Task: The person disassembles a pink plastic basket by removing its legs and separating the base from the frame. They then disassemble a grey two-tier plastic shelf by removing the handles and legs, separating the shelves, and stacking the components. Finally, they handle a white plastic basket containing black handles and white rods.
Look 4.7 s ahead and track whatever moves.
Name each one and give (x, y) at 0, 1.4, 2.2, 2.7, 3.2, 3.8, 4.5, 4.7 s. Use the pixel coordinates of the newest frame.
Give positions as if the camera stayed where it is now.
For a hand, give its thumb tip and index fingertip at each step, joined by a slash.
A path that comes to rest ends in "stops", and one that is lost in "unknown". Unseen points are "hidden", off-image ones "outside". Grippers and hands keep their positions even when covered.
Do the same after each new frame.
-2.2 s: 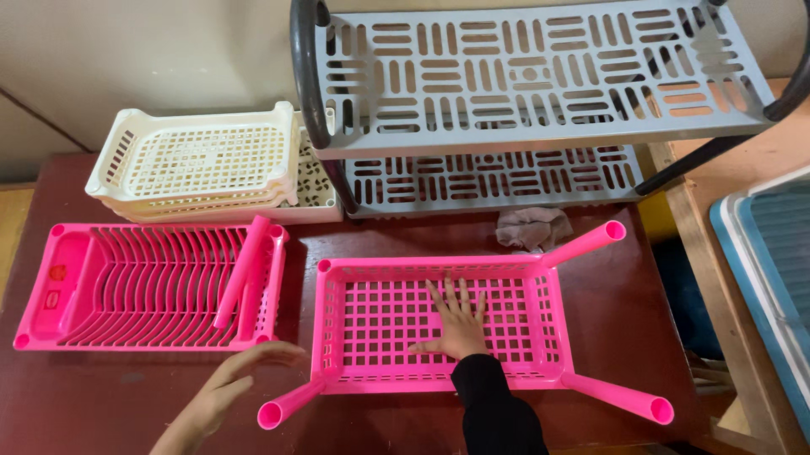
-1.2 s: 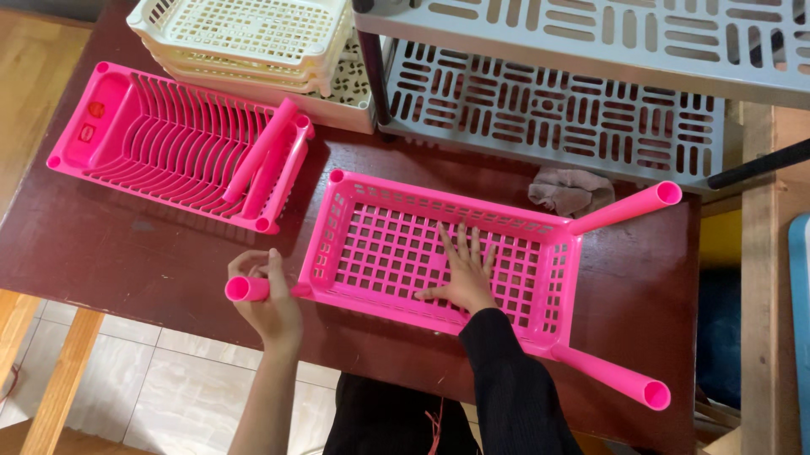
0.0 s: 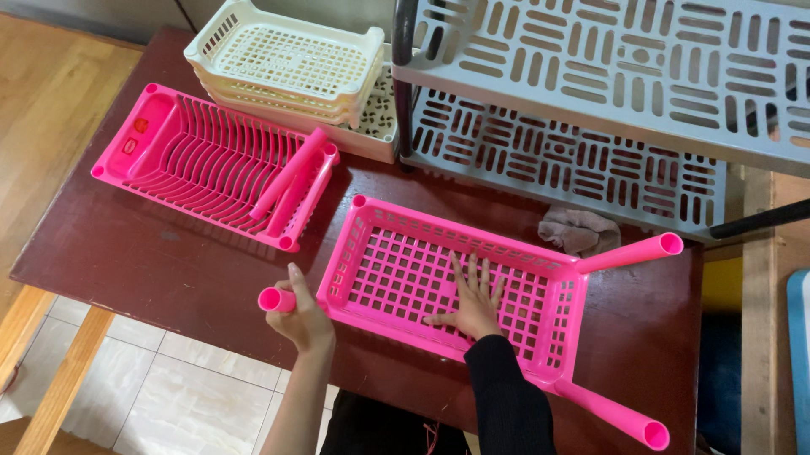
pink plastic tube leg: (289, 301) (295, 281) (298, 278) (294, 286) (297, 283) (298, 277) (290, 282) (288, 274)
left hand: (292, 269)/(307, 291) (326, 272)/(317, 284) (300, 257)/(316, 273) (328, 265)/(321, 288) (320, 259)/(323, 280) (302, 251)/(317, 273) (319, 261)/(315, 283) (324, 265)/(309, 284)

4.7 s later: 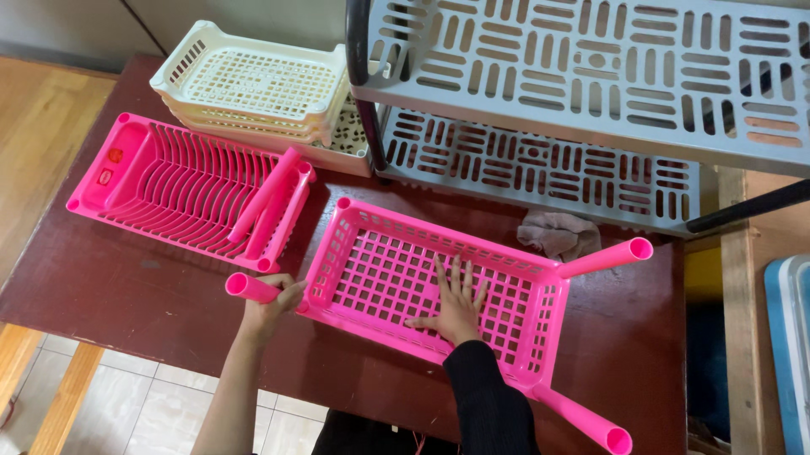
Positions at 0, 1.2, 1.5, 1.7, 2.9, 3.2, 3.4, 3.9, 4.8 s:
pink lattice basket tray: (432, 292) (433, 290) (430, 292) (429, 295) (417, 286) (418, 286) (416, 283) (423, 284) (413, 293)
pink plastic tube leg: (263, 292) (288, 266) (292, 242) (272, 222) (213, 233) stops
pink plastic tube leg: (580, 416) (580, 416) (580, 416) (580, 416) (580, 416) (580, 416) (580, 416) (581, 369) (571, 370)
left hand: (301, 280)/(286, 301) (289, 254)/(281, 241) (296, 231)/(296, 215) (283, 228)/(268, 190) (405, 302)/(414, 266) (405, 299)/(412, 261) (403, 296)/(409, 257) (487, 334)/(492, 294) (470, 366)/(495, 319)
right hand: (404, 329)/(439, 258) (403, 329)/(439, 259) (401, 331)/(437, 258) (401, 334)/(438, 259) (448, 296)/(451, 283) (480, 340)/(496, 353) (554, 369)/(618, 408) (577, 337)/(564, 359) (556, 335)/(553, 361)

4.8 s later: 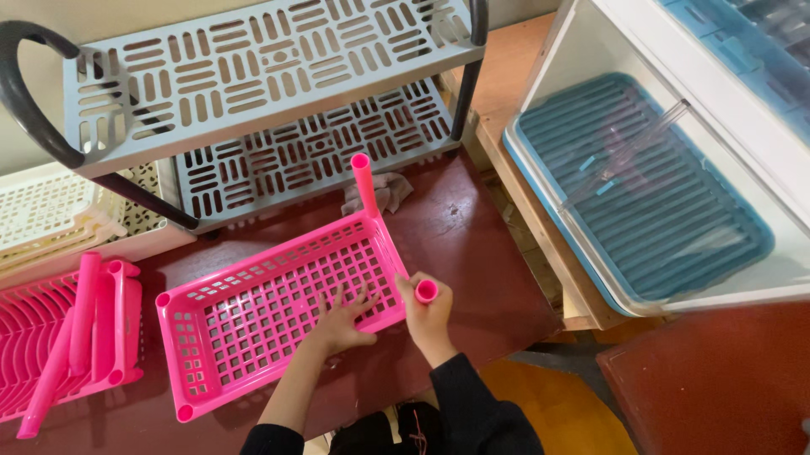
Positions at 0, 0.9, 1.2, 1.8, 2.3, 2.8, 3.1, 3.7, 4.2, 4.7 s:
pink lattice basket tray: (286, 312) (287, 311) (288, 308) (286, 323) (286, 323) (286, 323) (286, 323) (286, 323) (283, 329) (282, 314)
pink plastic tube leg: (421, 296) (419, 292) (393, 323) (336, 296) (289, 303) (227, 302) (87, 291) (73, 320) (82, 329) (82, 329)
left hand: (374, 345)/(378, 296) (370, 347)/(378, 293) (375, 347)/(377, 295) (372, 338)/(368, 300) (292, 322)/(298, 289) (205, 330)/(204, 306) (84, 319)/(61, 308) (105, 320)/(40, 303) (257, 322)/(242, 282) (329, 299)/(292, 253)
right hand: (397, 276)/(407, 297) (392, 275)/(404, 299) (362, 297)/(371, 319) (358, 278)/(354, 288) (313, 292)/(312, 301) (226, 289)/(223, 288) (216, 289)/(209, 297) (264, 302)/(258, 308) (345, 256)/(368, 248) (356, 194)/(381, 186)

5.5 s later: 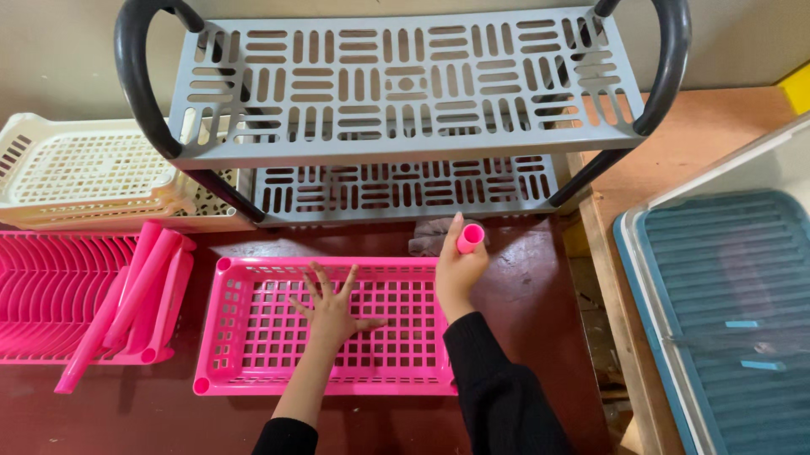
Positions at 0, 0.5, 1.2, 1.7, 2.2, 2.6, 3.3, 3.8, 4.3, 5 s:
pink plastic tube leg: (464, 245) (470, 246) (470, 249) (468, 248) (471, 251) (474, 248) (449, 265) (400, 304) (215, 273) (114, 284)
left hand: (387, 327)/(354, 264) (387, 329)/(354, 266) (385, 329)/(354, 266) (385, 328)/(354, 266) (386, 328)/(355, 268) (385, 330)/(356, 267) (382, 329)/(351, 266) (378, 328)/(373, 294) (196, 308)/(183, 286) (113, 307)/(75, 284)
right hand: (458, 218)/(451, 236) (447, 229)/(457, 249) (444, 232)/(456, 255) (464, 220)/(456, 248) (465, 225)/(454, 247) (444, 241)/(458, 264) (457, 254)/(445, 255) (410, 297)/(407, 297) (357, 327)/(369, 310) (335, 344)/(346, 324)

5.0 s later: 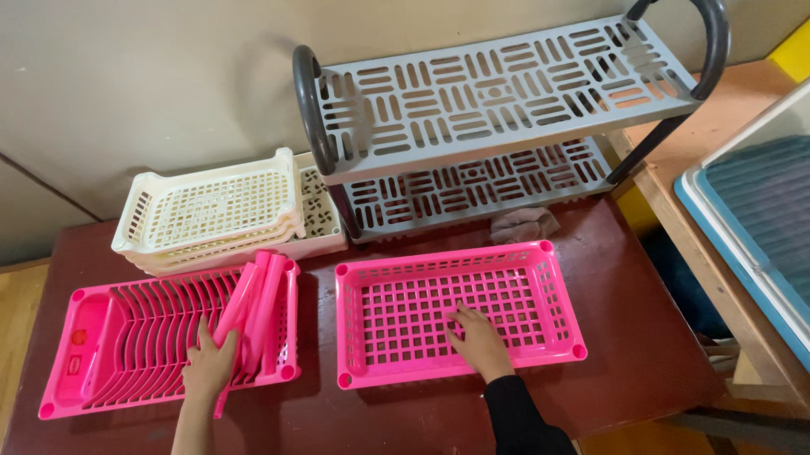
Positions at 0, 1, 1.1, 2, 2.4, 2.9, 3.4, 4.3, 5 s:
pink lattice basket tray: (456, 315) (452, 315) (452, 314) (278, 324) (181, 337) (161, 325) (162, 323) (184, 309) (184, 309)
black curved handle: (308, 95) (308, 95) (308, 95) (308, 95) (308, 95) (308, 95) (308, 95) (305, 85) (296, 81)
left hand: (237, 332)/(197, 318) (217, 321)/(217, 307) (218, 321)/(216, 306) (160, 365)/(146, 335) (72, 365)/(66, 333) (213, 313)/(192, 280) (258, 305)/(243, 274) (299, 115)/(298, 114) (278, 109)/(292, 117)
right hand: (447, 331)/(450, 313) (451, 365)/(434, 349) (452, 366)/(433, 351) (299, 388)/(278, 371) (331, 371)/(320, 339) (293, 363)/(294, 333) (295, 375)/(298, 310) (501, 167)/(507, 126) (488, 178)/(498, 130)

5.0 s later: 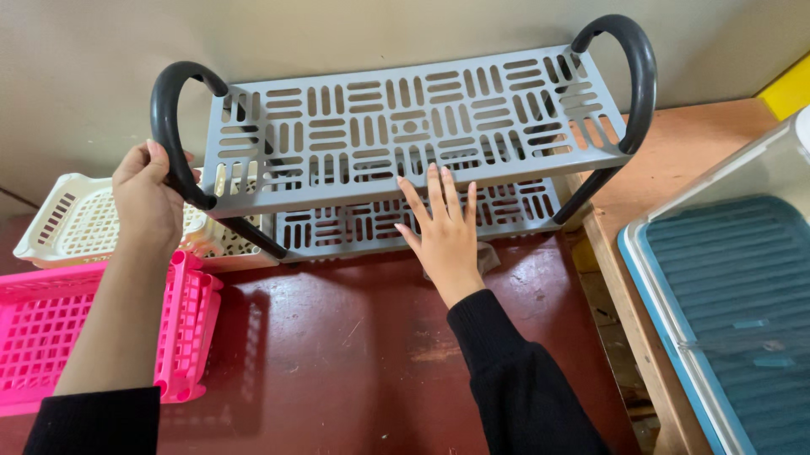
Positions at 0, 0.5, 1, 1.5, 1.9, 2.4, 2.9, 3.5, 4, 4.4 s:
black curved handle: (165, 111) (79, 53) (112, 191) (139, 210) (143, 218) stops
black curved handle: (638, 56) (638, 56) (638, 56) (638, 56) (638, 56) (642, 54) (641, 56) (579, 33) (399, 132) (223, 179)
left hand: (151, 138)/(174, 146) (83, 97)/(111, 134) (83, 186)/(101, 183) (143, 174)/(95, 169) (352, 211)/(360, 151) (337, 202)/(358, 156) (332, 199)/(352, 152) (331, 200)/(352, 156) (331, 207)/(281, 164) (128, 241)/(142, 236)
right hand: (398, 223)/(402, 175) (398, 224)/(402, 177) (397, 222)/(403, 174) (398, 222)/(404, 173) (404, 220)/(408, 176) (580, 142)/(660, 108) (607, 131)/(652, 94) (645, 96)/(656, 61) (445, 183)/(445, 151) (368, 228)/(367, 200)

